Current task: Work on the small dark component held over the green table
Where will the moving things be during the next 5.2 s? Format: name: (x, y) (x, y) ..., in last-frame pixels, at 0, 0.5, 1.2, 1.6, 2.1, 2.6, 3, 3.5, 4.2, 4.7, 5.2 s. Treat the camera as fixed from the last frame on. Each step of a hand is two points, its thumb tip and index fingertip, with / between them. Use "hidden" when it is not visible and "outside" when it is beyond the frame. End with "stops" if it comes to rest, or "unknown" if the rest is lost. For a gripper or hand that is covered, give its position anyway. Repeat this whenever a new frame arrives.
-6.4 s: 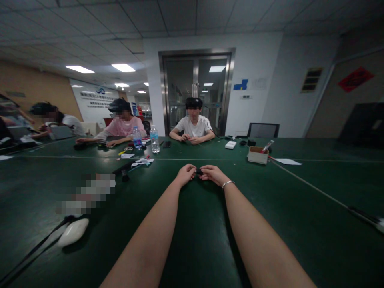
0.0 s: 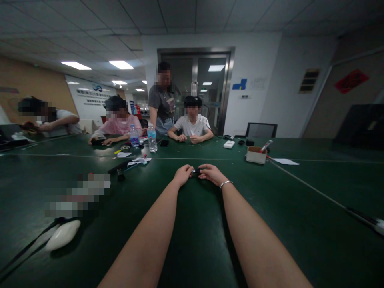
left hand: (192, 167)/(193, 170) (194, 168)/(193, 168) (194, 167)/(194, 168) (194, 169)/(193, 166) (193, 167)/(193, 166) (195, 169)/(194, 167) (184, 160)/(185, 165) (191, 163)/(188, 168) (195, 169)/(193, 171) (195, 172)/(194, 168) (196, 169)/(194, 167)

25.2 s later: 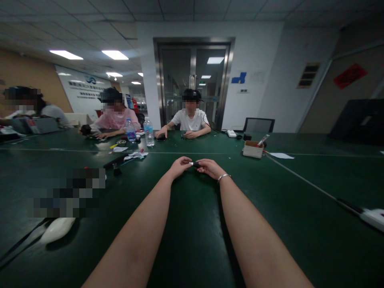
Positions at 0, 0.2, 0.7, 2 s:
left hand: (193, 163)/(192, 161) (193, 163)/(191, 165) (192, 160)/(189, 169) (193, 164)/(192, 160)

